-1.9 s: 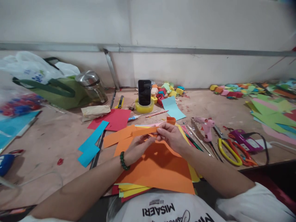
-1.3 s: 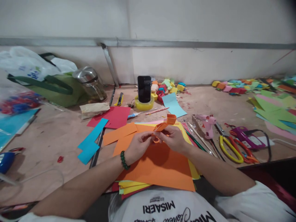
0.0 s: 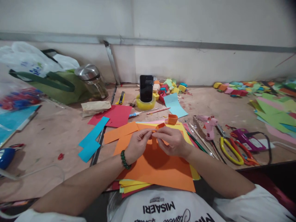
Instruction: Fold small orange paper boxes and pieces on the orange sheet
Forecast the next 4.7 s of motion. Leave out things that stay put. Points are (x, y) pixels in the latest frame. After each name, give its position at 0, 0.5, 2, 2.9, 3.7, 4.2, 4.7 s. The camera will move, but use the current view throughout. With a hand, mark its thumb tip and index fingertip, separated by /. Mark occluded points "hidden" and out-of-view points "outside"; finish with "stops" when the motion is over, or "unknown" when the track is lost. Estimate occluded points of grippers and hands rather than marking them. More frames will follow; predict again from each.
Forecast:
left hand: (155, 131)/(158, 135) (154, 134)/(158, 127) (157, 136)/(157, 124) (158, 136)/(160, 139) (154, 136)/(157, 136) (156, 134)/(158, 140) (155, 133)/(158, 133)
right hand: (158, 137)/(152, 136) (155, 131)/(156, 135) (161, 126)/(162, 129) (156, 132)/(157, 133) (160, 137)/(156, 137) (158, 141)/(152, 143) (159, 138)/(151, 137)

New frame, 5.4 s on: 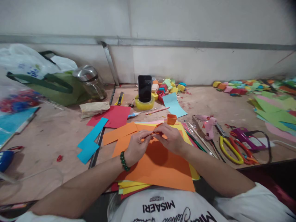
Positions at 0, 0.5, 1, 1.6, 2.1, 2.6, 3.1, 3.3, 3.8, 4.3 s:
narrow orange paper strip: (154, 134) (154, 135) (152, 126) (155, 134) (157, 137) (151, 139) (151, 137) (152, 136) (153, 138) (150, 133)
left hand: (152, 135)/(156, 137) (154, 138)/(157, 141) (154, 133)/(155, 137) (151, 138)/(152, 143) (151, 137)/(148, 147) (152, 134)/(156, 142) (152, 135)/(153, 143) (154, 139)/(153, 146) (153, 141)/(156, 145) (152, 132)/(153, 141)
right hand: (154, 134)/(154, 134) (153, 136)/(155, 137) (155, 128)/(156, 131) (152, 136)/(152, 137) (155, 137)/(154, 139) (154, 147)/(150, 152) (154, 141)/(152, 138) (154, 137)/(154, 139) (153, 136)/(156, 139) (152, 133)/(153, 135)

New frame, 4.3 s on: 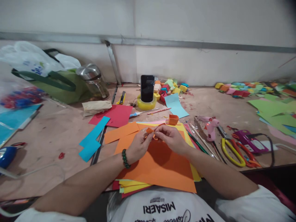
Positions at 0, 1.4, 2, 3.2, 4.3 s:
narrow orange paper strip: (152, 133) (157, 140) (153, 143) (157, 138) (155, 137)
left hand: (154, 132)/(154, 140) (159, 139)/(158, 150) (156, 133)/(155, 145) (162, 144)/(160, 146) (159, 137)/(157, 145)
right hand: (154, 133)/(155, 135) (158, 135)/(158, 137) (159, 144)/(151, 143) (157, 132)/(162, 139) (155, 136)/(157, 138)

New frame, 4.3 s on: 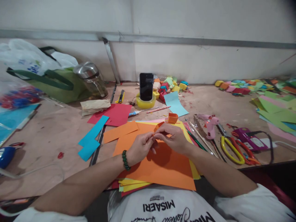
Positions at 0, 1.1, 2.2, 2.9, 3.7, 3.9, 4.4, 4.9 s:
narrow orange paper strip: (154, 136) (154, 137) (155, 139) (160, 140) (133, 133) stops
wide orange paper rectangle: (121, 132) (121, 132) (121, 132) (121, 132) (123, 128) (122, 130) (111, 115) (160, 133)
left hand: (158, 135)/(157, 144) (157, 134)/(156, 147) (155, 140)/(157, 149) (163, 145)/(151, 153) (128, 130)/(127, 121) (123, 139)/(126, 124) (116, 125)/(118, 123) (155, 146)/(159, 138)
right hand: (154, 134)/(156, 137) (158, 141)/(153, 142) (154, 140)/(158, 141) (164, 140)/(161, 140) (159, 136)/(158, 138) (159, 135)/(157, 137) (159, 135)/(157, 135) (170, 134)/(170, 119)

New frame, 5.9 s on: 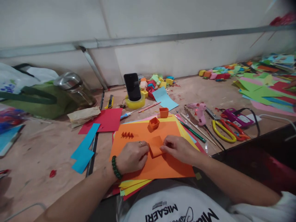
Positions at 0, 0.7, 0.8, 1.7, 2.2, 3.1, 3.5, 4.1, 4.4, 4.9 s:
green craft knife: (191, 131) (191, 131) (191, 131) (191, 131) (191, 131) (191, 131) (191, 131) (206, 127) (199, 140) (186, 148)
left hand: (144, 153)/(148, 155) (148, 151)/(153, 151) (149, 151)/(153, 152) (152, 156)/(157, 153) (153, 157)/(154, 154) (151, 163)/(155, 161) (154, 157)/(155, 158) (154, 149)/(153, 135) (154, 149)/(152, 138) (156, 151)/(153, 143)
right hand: (162, 146)/(166, 149) (161, 146)/(165, 147) (161, 146)/(164, 144) (166, 150)/(157, 154) (167, 150)/(158, 154) (175, 152)/(166, 155) (198, 131)/(199, 133) (216, 137)/(210, 131) (210, 141)/(203, 142) (193, 148)/(190, 148)

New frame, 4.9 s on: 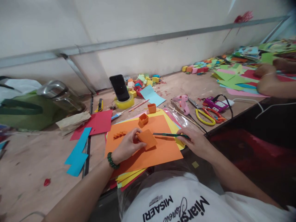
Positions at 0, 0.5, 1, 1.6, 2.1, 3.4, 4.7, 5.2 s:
wide orange paper rectangle: (147, 139) (151, 143) (151, 144) (151, 144) (151, 144) (151, 144) (147, 136) (149, 138)
green craft knife: (171, 135) (176, 146) (177, 152) (171, 154) (166, 158) (186, 128) stops
left hand: (147, 143)/(143, 136) (149, 146)/(156, 137) (150, 148)/(157, 139) (150, 148)/(157, 139) (150, 147)/(156, 139) (150, 149)/(148, 142) (147, 142)/(145, 131) (145, 137)/(141, 131)
right hand: (179, 136)/(177, 137) (182, 147)/(178, 146) (183, 152)/(179, 153) (178, 154)/(175, 155) (172, 159)/(169, 161) (161, 150)/(156, 152) (148, 146)/(143, 129) (151, 146)/(146, 135)

